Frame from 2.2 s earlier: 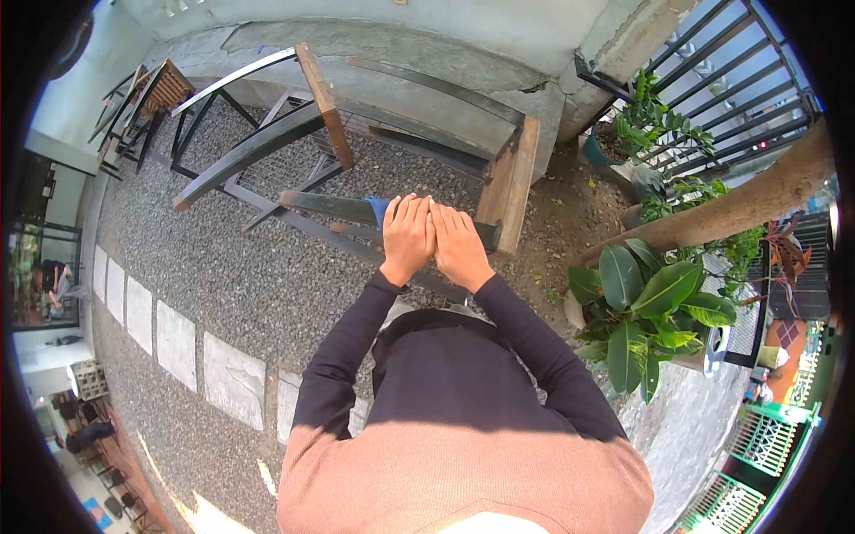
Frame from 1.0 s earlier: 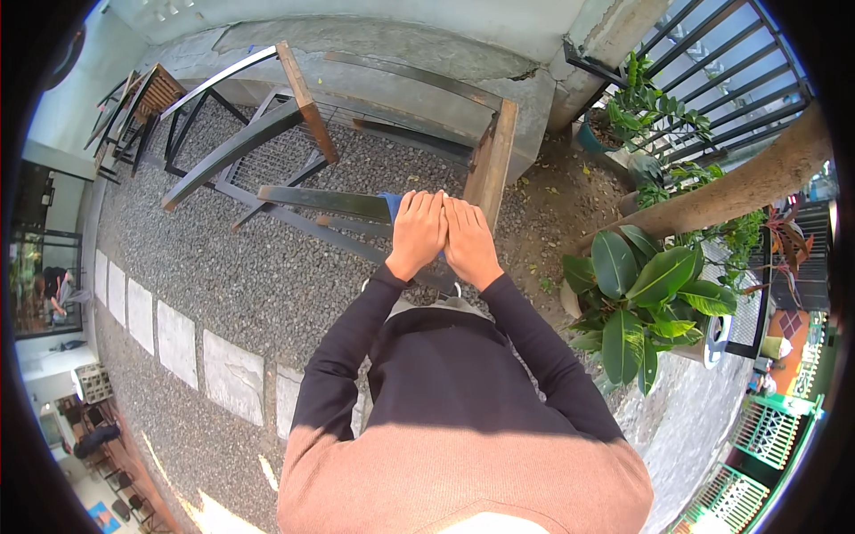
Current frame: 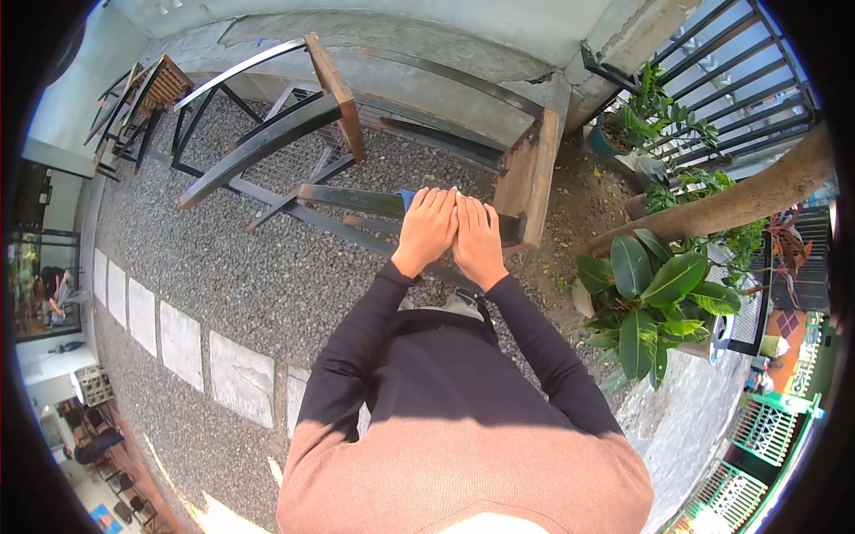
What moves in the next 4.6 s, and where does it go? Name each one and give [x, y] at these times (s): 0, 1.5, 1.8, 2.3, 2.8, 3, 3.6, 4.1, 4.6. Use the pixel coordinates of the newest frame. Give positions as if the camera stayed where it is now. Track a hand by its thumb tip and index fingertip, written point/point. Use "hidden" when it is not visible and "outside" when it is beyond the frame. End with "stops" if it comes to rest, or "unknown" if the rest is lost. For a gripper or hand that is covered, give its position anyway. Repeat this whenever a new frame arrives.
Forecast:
blue cloth: [406, 199] [325, 186] [315, 186] [300, 185] [299, 186] [298, 187] [310, 189] [335, 191] [356, 195]
left hand: [456, 213]/[454, 189] [369, 193]/[369, 173] unknown
right hand: [452, 230]/[460, 197] [370, 211]/[372, 178] [361, 208]/[362, 177] [346, 206]/[345, 175] [346, 206]/[341, 173] [348, 207]/[343, 173] [367, 209]/[359, 174] [395, 217]/[389, 180] [415, 220]/[410, 184]

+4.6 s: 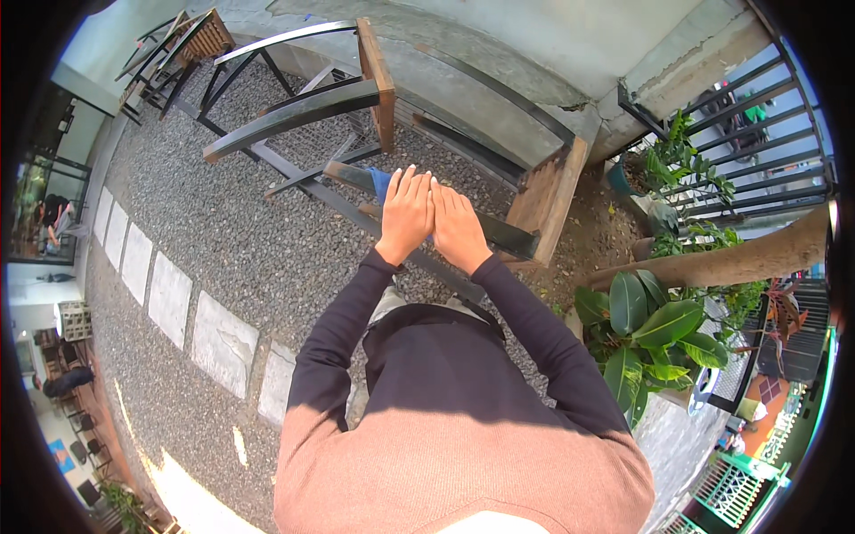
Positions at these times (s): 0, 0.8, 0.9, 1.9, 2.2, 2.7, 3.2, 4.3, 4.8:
blue cloth: [379, 182] [423, 199] [425, 200] [460, 212] [460, 211] [441, 201] [393, 181] [330, 164] [328, 167]
left hand: [431, 196]/[428, 174] [474, 215]/[470, 192] [476, 216]/[472, 193] [507, 231]/[506, 207] [505, 232]/[505, 209] [486, 224]/[487, 209] [437, 203]/[438, 191] [374, 176]/[374, 167] [376, 178]/[375, 158]
right hand: [432, 218]/[434, 182] [473, 236]/[476, 202] [476, 237]/[478, 203] [503, 249]/[512, 218] [499, 249]/[509, 217] [481, 241]/[493, 209] [432, 221]/[444, 189] [375, 195]/[378, 164] [382, 198]/[379, 167]

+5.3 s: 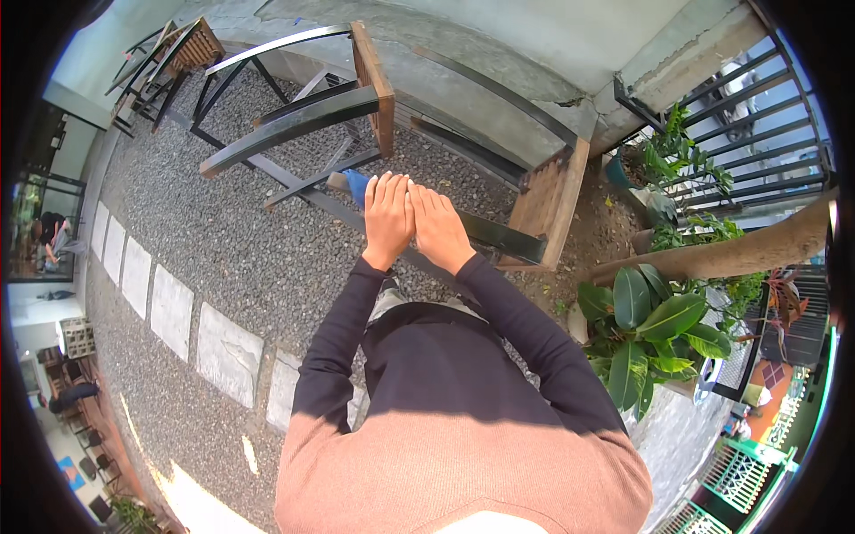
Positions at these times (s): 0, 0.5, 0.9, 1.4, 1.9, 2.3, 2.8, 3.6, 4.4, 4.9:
blue cloth: [357, 184] [386, 196] [418, 205] [453, 216] [465, 218] [464, 216] [456, 210] [421, 195] [381, 183] [358, 179]
left hand: [409, 198]/[405, 176] [438, 208]/[435, 188] [469, 219]/[467, 199] [503, 231]/[500, 212] [511, 234]/[510, 211] [508, 237]/[509, 212] [497, 235]/[504, 209] [464, 222]/[468, 195] [424, 205]/[427, 182] [400, 197]/[401, 174]
right hand: [415, 219]/[412, 186] [443, 229]/[442, 195] [471, 240]/[473, 207] [502, 250]/[507, 219] [506, 254]/[519, 221] [499, 255]/[519, 220] [491, 245]/[509, 215] [455, 231]/[475, 198] [422, 215]/[434, 185] [398, 209]/[408, 176]

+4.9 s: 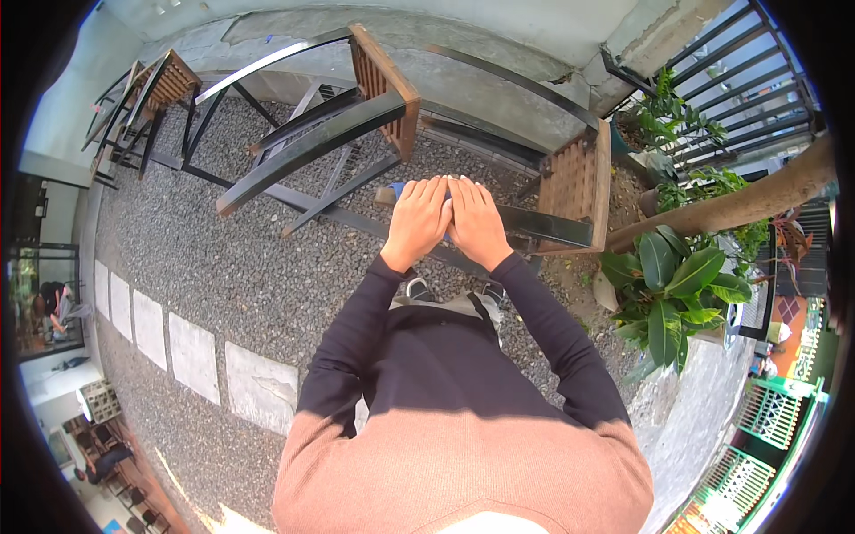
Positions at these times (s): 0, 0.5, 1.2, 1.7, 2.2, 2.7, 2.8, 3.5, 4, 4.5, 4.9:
blue cloth: [398, 190] [376, 190] [377, 197] [415, 200] [450, 206] [483, 211] [489, 210] [512, 212] [477, 203] [430, 196] [396, 192]
left hand: [448, 202]/[444, 178] [431, 196]/[425, 176] [436, 203]/[422, 177] [473, 210]/[459, 184] [504, 216]/[493, 190] [533, 222]/[522, 198] [539, 223]/[528, 199] [556, 227]/[548, 204] [525, 218]/[518, 194] [479, 208]/[474, 187] [446, 202]/[441, 189]
right hand: [445, 215]/[450, 179] [431, 209]/[430, 175] [441, 213]/[433, 182] [477, 219]/[470, 190] [508, 224]/[502, 196] [534, 232]/[530, 203] [539, 233]/[536, 205] [552, 239]/[556, 208] [520, 230]/[525, 198] [478, 223]/[481, 189] [446, 217]/[447, 184]

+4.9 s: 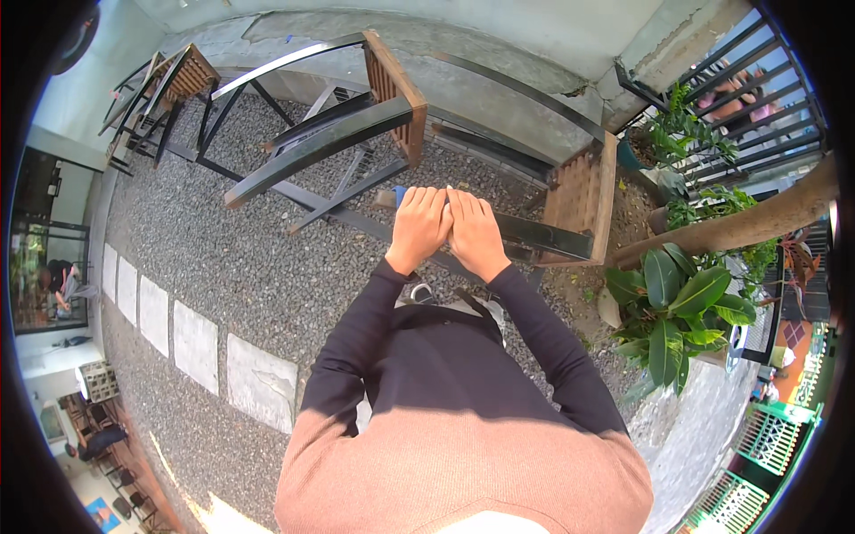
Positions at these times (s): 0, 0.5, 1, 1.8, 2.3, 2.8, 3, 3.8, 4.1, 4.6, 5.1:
blue cloth: [399, 195] [375, 193] [388, 196] [447, 210] [492, 221] [516, 225] [515, 224] [497, 217] [470, 212] [416, 197] [375, 191]
left hand: [448, 208]/[444, 195] [428, 204]/[423, 190] [444, 207]/[439, 185] unknown
right hand: [448, 223]/[450, 190] [427, 213]/[429, 186] [445, 216]/[447, 188] [501, 230]/[502, 203] [541, 240]/[541, 214] [561, 245]/[562, 221] [560, 246]/[561, 221] [541, 244]/[544, 215] [511, 237]/[517, 207] [463, 223]/[468, 195] [426, 217]/[430, 187]

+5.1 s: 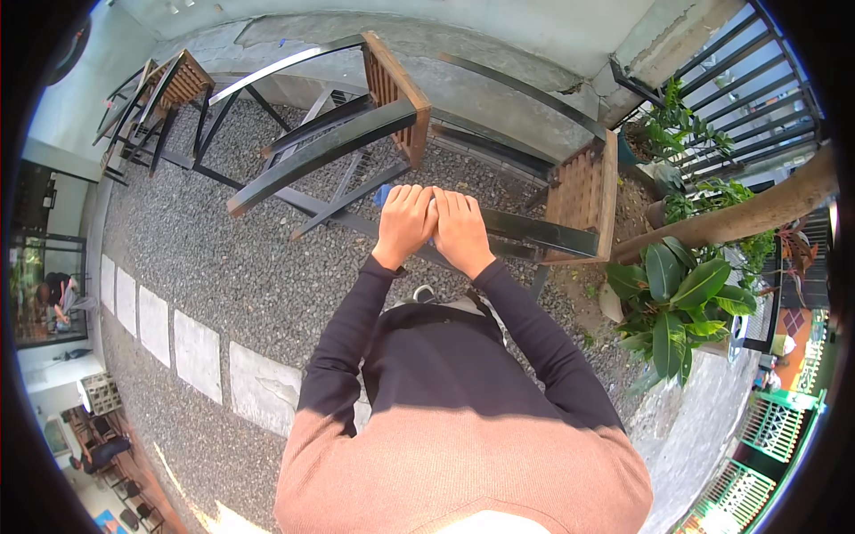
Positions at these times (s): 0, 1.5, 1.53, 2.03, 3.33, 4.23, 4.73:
blue cloth: [382, 195] [473, 215] [478, 215] [519, 223] [482, 211] [401, 198] [380, 198]
left hand: [436, 203]/[431, 194] [526, 224]/[518, 201] [530, 225]/[522, 201] [565, 234]/[559, 211] [531, 227]/[525, 204] [455, 207]/[447, 199] [436, 201]/[431, 194]
right hand: [434, 220]/[437, 189] [523, 236]/[526, 205] [528, 237]/[531, 205] [562, 246]/[566, 216] [524, 236]/[530, 205] [452, 220]/[453, 188] [436, 218]/[435, 185]

